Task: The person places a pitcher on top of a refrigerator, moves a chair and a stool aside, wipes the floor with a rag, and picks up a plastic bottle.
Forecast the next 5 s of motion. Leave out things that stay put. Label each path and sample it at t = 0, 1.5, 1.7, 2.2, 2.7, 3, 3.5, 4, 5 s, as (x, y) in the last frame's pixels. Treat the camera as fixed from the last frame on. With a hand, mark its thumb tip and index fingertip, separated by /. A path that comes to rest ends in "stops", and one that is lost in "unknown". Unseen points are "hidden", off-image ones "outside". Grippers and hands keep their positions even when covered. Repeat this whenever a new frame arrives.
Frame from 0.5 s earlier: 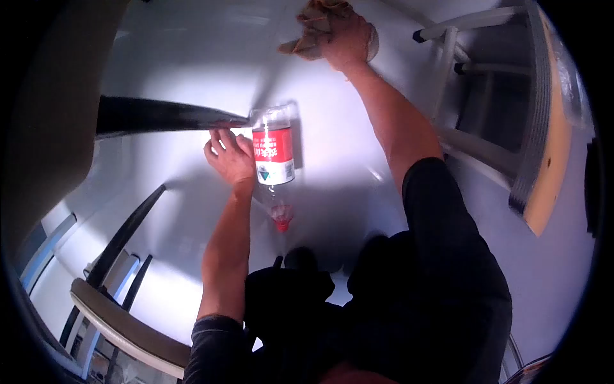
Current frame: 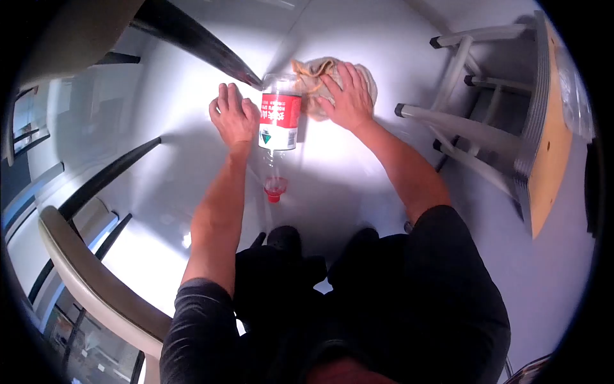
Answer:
clear plastic bottle with red label: (278, 134) (272, 156) (271, 153) (274, 158) (276, 158) (279, 166) (294, 238) (295, 265) (300, 302)
beige rag: (331, 86) (369, 162) (362, 161) (360, 154) (276, 34) (347, 143) (262, 89) (344, 230) (377, 263)
left hand: (245, 101)/(231, 85) (292, 165)/(251, 136) (287, 164)/(249, 135) (289, 166)/(253, 137) (288, 162)/(251, 140) (298, 159)/(267, 148) (272, 221)/(284, 218) (259, 253)/(279, 245) (230, 301)/(296, 281)
right hand: (323, 98)/(325, 75) (365, 182)/(366, 161) (360, 181)/(361, 161) (362, 174)/(362, 157) (275, 38)/(269, 30) (356, 160)/(345, 157) (282, 102)/(262, 93) (351, 234)/(339, 223) (390, 265)/(376, 236)

